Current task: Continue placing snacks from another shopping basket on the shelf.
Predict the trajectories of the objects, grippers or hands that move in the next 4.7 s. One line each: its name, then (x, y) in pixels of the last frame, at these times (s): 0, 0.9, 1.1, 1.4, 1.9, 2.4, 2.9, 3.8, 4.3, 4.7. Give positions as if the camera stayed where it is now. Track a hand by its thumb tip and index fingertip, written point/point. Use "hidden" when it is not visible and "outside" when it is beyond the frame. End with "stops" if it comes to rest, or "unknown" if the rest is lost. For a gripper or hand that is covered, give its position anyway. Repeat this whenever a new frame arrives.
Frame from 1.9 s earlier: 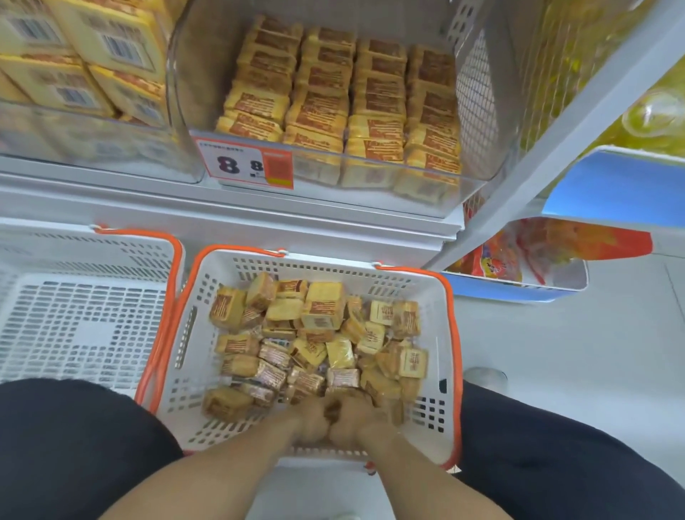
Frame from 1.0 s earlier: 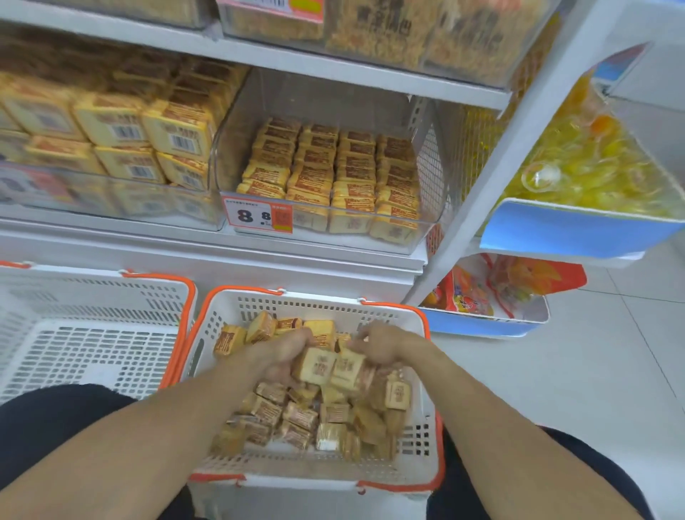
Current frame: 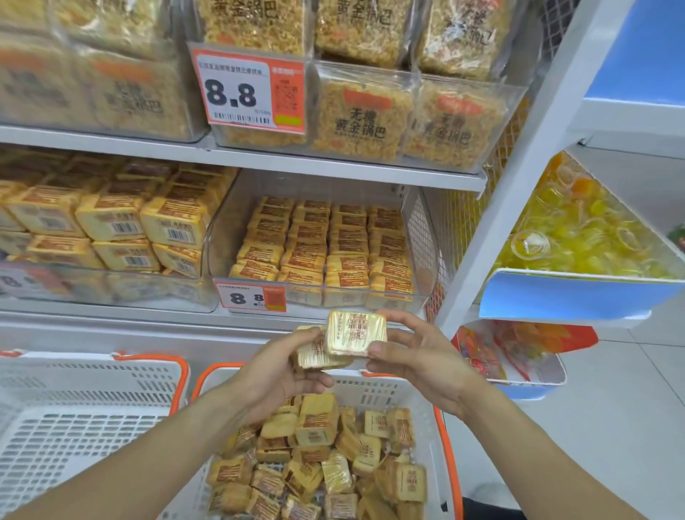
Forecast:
yellow wrapped snack pack: (319, 353) (329, 370) (327, 367) (322, 366) (313, 254) (277, 186) (274, 181) stops
yellow wrapped snack pack: (355, 332) (359, 340) (349, 335) (332, 342) (305, 278) (269, 204) (271, 198) stops
yellow wrapped snack pack: hidden hidden hidden hidden hidden hidden hidden hidden (287, 427) (262, 405)
left hand: (325, 333)/(336, 341) (317, 339)/(330, 363) (315, 317)/(345, 355) (318, 321)/(336, 341) (267, 299)/(259, 269) (271, 305)/(251, 263) (274, 301)/(262, 274) (311, 455)/(312, 405) (292, 430)/(279, 422) (269, 403)/(272, 406)
right hand: (369, 352)/(369, 316) (361, 327)/(358, 316) (358, 317)/(344, 318) (356, 303)/(333, 310) (302, 296)/(315, 252) (256, 215)/(282, 185) (288, 214)/(299, 202) (356, 467)/(354, 452) (341, 438)/(322, 395) (312, 434)/(316, 409)

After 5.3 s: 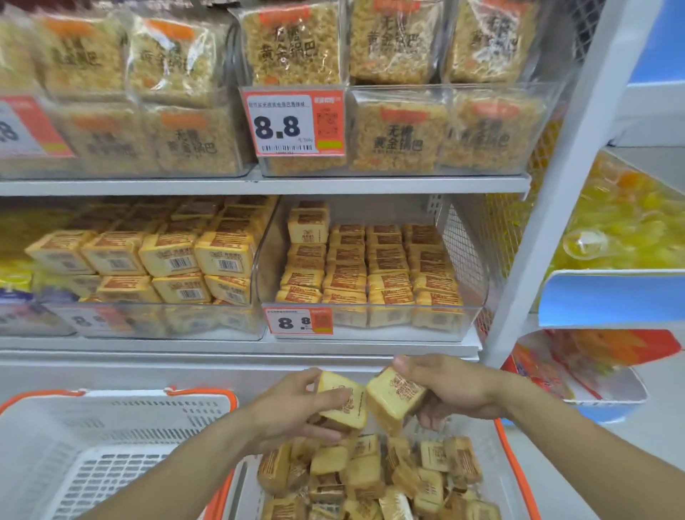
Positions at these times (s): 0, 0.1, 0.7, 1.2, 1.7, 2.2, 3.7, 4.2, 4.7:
yellow wrapped snack pack: (341, 400) (342, 395) (336, 348) (326, 347) (318, 239) (303, 244) (305, 232) stops
yellow wrapped snack pack: (395, 396) (396, 394) (407, 345) (361, 344) (309, 256) (299, 261) (302, 250) stops
yellow wrapped snack pack: hidden hidden hidden hidden hidden hidden (462, 514) (477, 477) (493, 444)
left hand: (349, 398)/(343, 388) (351, 395)/(340, 377) (330, 327)/(343, 330) (362, 344)/(350, 334) (304, 331)/(293, 301) (307, 331)/(293, 296) outside outside outside
right hand: (391, 361)/(389, 393) (398, 377)/(386, 386) (425, 340)/(402, 345) (367, 327)/(356, 327) (311, 257)/(320, 233) (307, 269)/(306, 235) outside/(469, 484) (478, 455)/(486, 459) (485, 410)/(476, 431)

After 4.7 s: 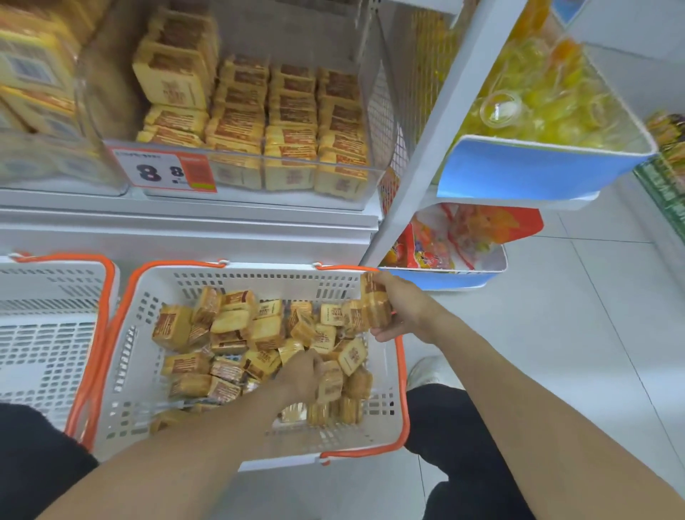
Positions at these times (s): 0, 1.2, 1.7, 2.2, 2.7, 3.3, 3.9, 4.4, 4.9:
yellow wrapped snack pack: (327, 382) (205, 282) (242, 258) (231, 233) (216, 226) (203, 188) (169, 75) (164, 87) (164, 87)
yellow wrapped snack pack: (375, 301) (253, 266) (281, 233) (273, 211) (252, 221) (233, 215) (159, 100) (156, 110) (158, 117)
left hand: (318, 366)/(319, 372) (223, 236)/(249, 261) (247, 219)/(265, 244) (223, 196)/(240, 220) (205, 182)/(230, 204) (208, 209)/(220, 189) (179, 180)/(144, 132) (183, 165)/(159, 138) (244, 260)/(255, 248)
right hand: (373, 274)/(364, 292) (245, 274)/(265, 246) (282, 263)/(280, 204) (253, 199)/(284, 167) (261, 232)/(276, 182) (217, 228)/(243, 167) (150, 123)/(190, 58) (146, 131)/(206, 84) (289, 217)/(293, 258)

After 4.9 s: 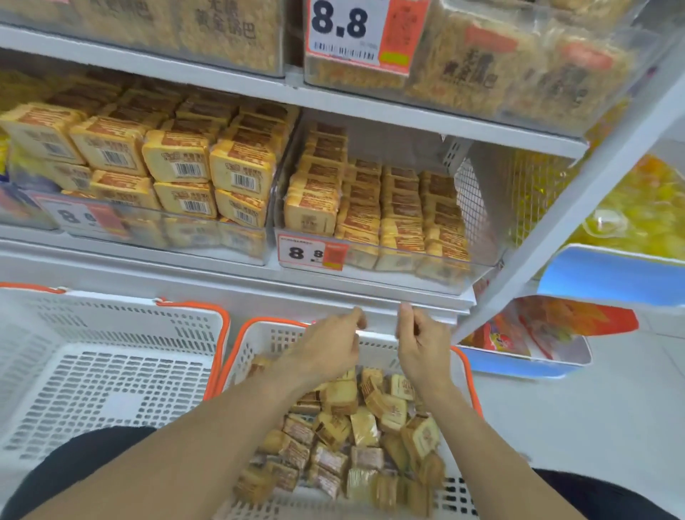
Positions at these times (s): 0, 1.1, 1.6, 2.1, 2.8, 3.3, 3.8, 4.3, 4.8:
yellow wrapped snack pack: hidden hidden (309, 397) (333, 345) (341, 319) (360, 317) (361, 300) (361, 291) (352, 301)
yellow wrapped snack pack: hidden hidden (349, 396) (422, 338) (442, 310) (407, 300) (403, 313) (410, 303) (362, 278)
left hand: (354, 332)/(363, 321) (302, 412)/(315, 387) (309, 379)/(315, 386) (340, 351)/(332, 331) (355, 295)/(365, 315) (352, 280)/(372, 303) (350, 266)/(366, 284) (347, 269)/(364, 272) (365, 282)/(361, 280)
right hand: (408, 301)/(403, 336) (369, 421)/(364, 399) (361, 404)/(365, 397) (430, 348)/(418, 319) (438, 308)/(441, 294) (394, 328)/(407, 283) (368, 345)/(422, 255) (400, 296)/(401, 296) (368, 312)/(385, 276)

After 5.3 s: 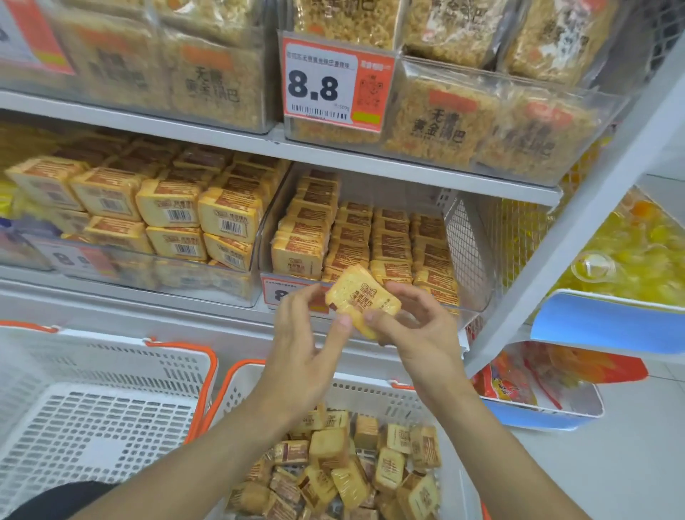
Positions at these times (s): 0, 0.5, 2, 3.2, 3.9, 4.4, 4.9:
yellow wrapped snack pack: (349, 312) (359, 212) (361, 194) stops
yellow wrapped snack pack: (364, 299) (355, 225) (353, 212) stops
yellow wrapped snack pack: hidden hidden hidden (336, 443) (348, 427) (329, 406) (333, 418)
yellow wrapped snack pack: hidden hidden hidden (428, 482) (374, 400) (360, 428) (375, 430)
left hand: (350, 313)/(329, 285) (337, 328)/(319, 273) (347, 455)/(344, 454) (329, 467)/(335, 428) (362, 408)/(369, 398) (341, 411)/(342, 394) (336, 413)/(336, 410)
right hand: (365, 315)/(382, 289) (354, 229)/(377, 210) (376, 479)/(372, 474) (410, 487)/(420, 474) (366, 426)/(378, 380) (350, 449)/(373, 405) (377, 408)/(368, 406)

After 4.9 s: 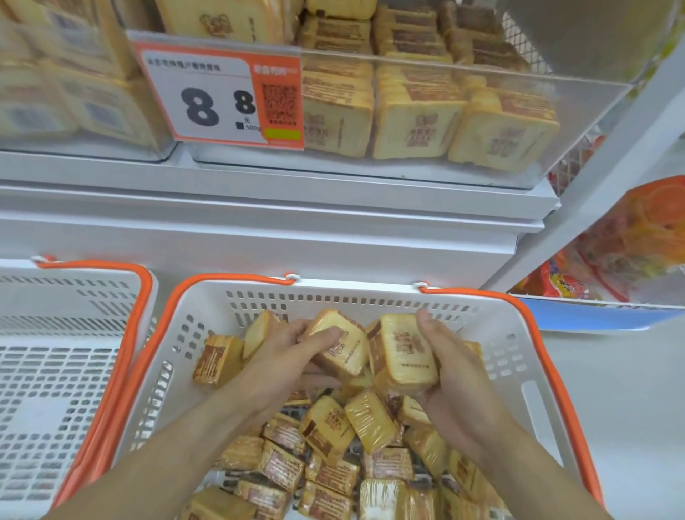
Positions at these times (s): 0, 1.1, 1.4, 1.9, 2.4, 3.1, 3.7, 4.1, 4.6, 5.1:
yellow wrapped snack pack: (338, 343) (447, 7) outside outside outside hidden hidden hidden hidden hidden
yellow wrapped snack pack: (404, 352) (446, 115) outside (345, 10) (348, 18) stops
yellow wrapped snack pack: hidden hidden hidden hidden hidden hidden (304, 343) (303, 346) (314, 341) (328, 331)
yellow wrapped snack pack: hidden hidden hidden hidden hidden (374, 422) (380, 333) (362, 325) (381, 318) (361, 301)
left hand: (340, 335)/(341, 332) (313, 158)/(301, 80) (312, 180)/(256, 39) (318, 199)/(265, 56) (331, 340)/(333, 317) (313, 356)/(321, 324) (312, 295)/(325, 315) (295, 306)/(321, 323) (323, 314)/(322, 323) (321, 306)/(339, 309)
right hand: (406, 318)/(388, 320) (448, 144)/(499, 21) outside (340, 21)/outside (347, 257)/(340, 258) (359, 427)/(361, 380) (365, 307)/(346, 322) (352, 328)/(339, 316) (372, 340)/(363, 307) (364, 312)/(344, 288)

